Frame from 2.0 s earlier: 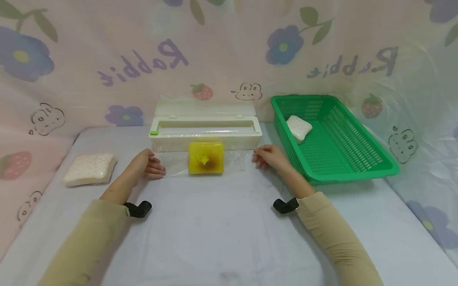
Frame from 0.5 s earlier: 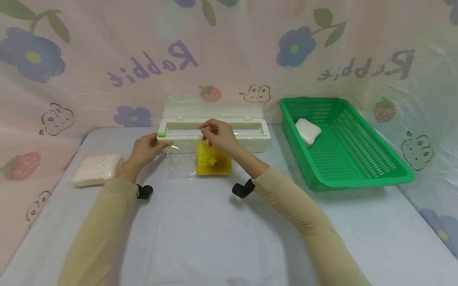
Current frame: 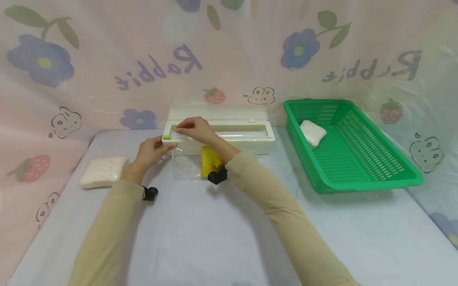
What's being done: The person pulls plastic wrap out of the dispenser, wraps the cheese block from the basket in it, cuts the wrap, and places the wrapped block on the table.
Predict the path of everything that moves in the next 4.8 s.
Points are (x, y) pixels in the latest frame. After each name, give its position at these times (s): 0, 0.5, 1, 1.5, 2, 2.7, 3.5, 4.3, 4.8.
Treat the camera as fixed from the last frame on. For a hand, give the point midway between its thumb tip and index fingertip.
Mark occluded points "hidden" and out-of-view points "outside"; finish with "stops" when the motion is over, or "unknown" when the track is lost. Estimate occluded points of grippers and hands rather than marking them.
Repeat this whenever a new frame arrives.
small green cutter slider: (167, 137) (166, 137) (169, 137) (172, 137) (179, 137) (193, 137) (215, 136) (243, 137) (248, 138)
right hand: (177, 130) (168, 134) (171, 136) (175, 138) (183, 139) (195, 138) (218, 138) (247, 138) (255, 138)

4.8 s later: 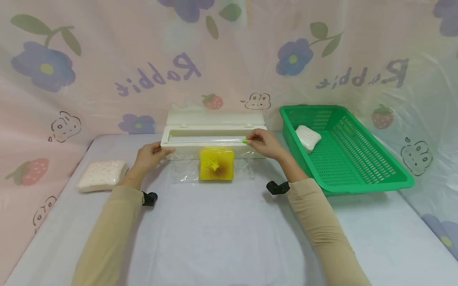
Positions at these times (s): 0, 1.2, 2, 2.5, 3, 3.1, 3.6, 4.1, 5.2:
yellow cheese block: (217, 164) (217, 164) (217, 164) (217, 164) (217, 164) (217, 164) (218, 166) (218, 170) (220, 184)
small green cutter slider: (245, 141) (267, 141) stops
clear plastic wrap sheet: (214, 167) (214, 167) (214, 167) (213, 166) (214, 164) (214, 165) (214, 166) (215, 168) (221, 188)
left hand: (169, 145) (169, 145) (168, 157) (202, 181) (210, 184) (211, 184) (211, 182) (208, 179) (207, 175)
right hand: (252, 142) (273, 139) (237, 145) (224, 149) (218, 151) (218, 152) (219, 158) (223, 162) (234, 179)

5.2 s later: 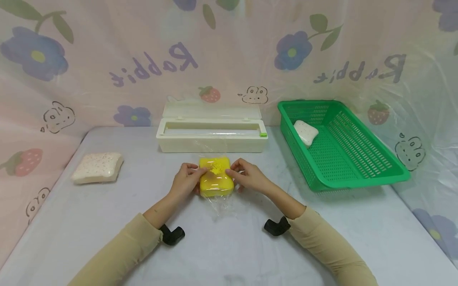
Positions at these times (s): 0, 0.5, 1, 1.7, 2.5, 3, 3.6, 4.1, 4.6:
left hand: (204, 168) (205, 167) (210, 162) (212, 159) (212, 162) (215, 174) (214, 175) (207, 183) (215, 185)
right hand: (230, 173) (232, 164) (224, 160) (223, 160) (228, 161) (229, 171) (231, 178) (227, 182) (224, 181)

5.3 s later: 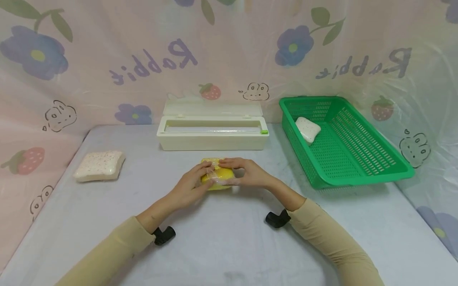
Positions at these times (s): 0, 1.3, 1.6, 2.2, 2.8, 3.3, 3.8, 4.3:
left hand: (216, 177) (210, 174) (217, 177) (216, 179) (226, 193) (221, 187) (210, 165) (198, 160)
right hand: (223, 175) (224, 172) (223, 173) (227, 168) (229, 164) (227, 168) (229, 166) (227, 163)

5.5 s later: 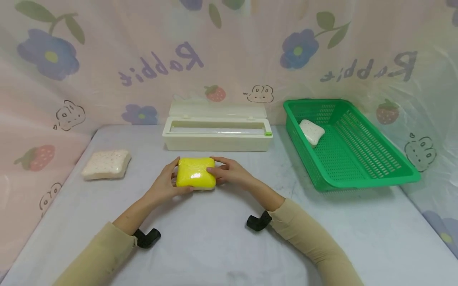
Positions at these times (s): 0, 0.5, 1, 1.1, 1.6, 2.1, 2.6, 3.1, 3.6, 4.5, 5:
yellow cheese block: (196, 173) (170, 167) (157, 164) stops
clear plastic wrap sheet: (196, 173) (170, 167) (157, 164) stops
left hand: (186, 172) (160, 167) (147, 165) (145, 165) (140, 164) (137, 164) (155, 150) (172, 141) (177, 131) stops
right hand: (209, 165) (188, 164) (175, 162) (173, 162) (168, 161) (173, 161) (195, 157) (221, 146) (244, 135) (263, 132) (265, 131)

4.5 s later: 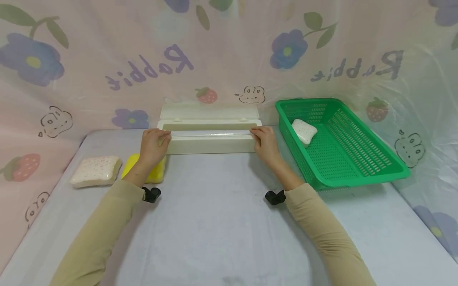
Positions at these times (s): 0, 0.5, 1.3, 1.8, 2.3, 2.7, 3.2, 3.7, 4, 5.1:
clear plastic wrap sheet: (210, 134) (211, 133) (211, 134) (211, 133) (212, 132) (211, 130) (211, 128) (210, 123) (210, 121) (211, 105)
left hand: (170, 135) (171, 135) (170, 134) (169, 131) (166, 127) (163, 123) (159, 118) (153, 110) (152, 105) (139, 77)
right hand: (255, 132) (257, 132) (255, 133) (257, 128) (259, 123) (261, 119) (265, 114) (271, 105) (276, 101) (296, 74)

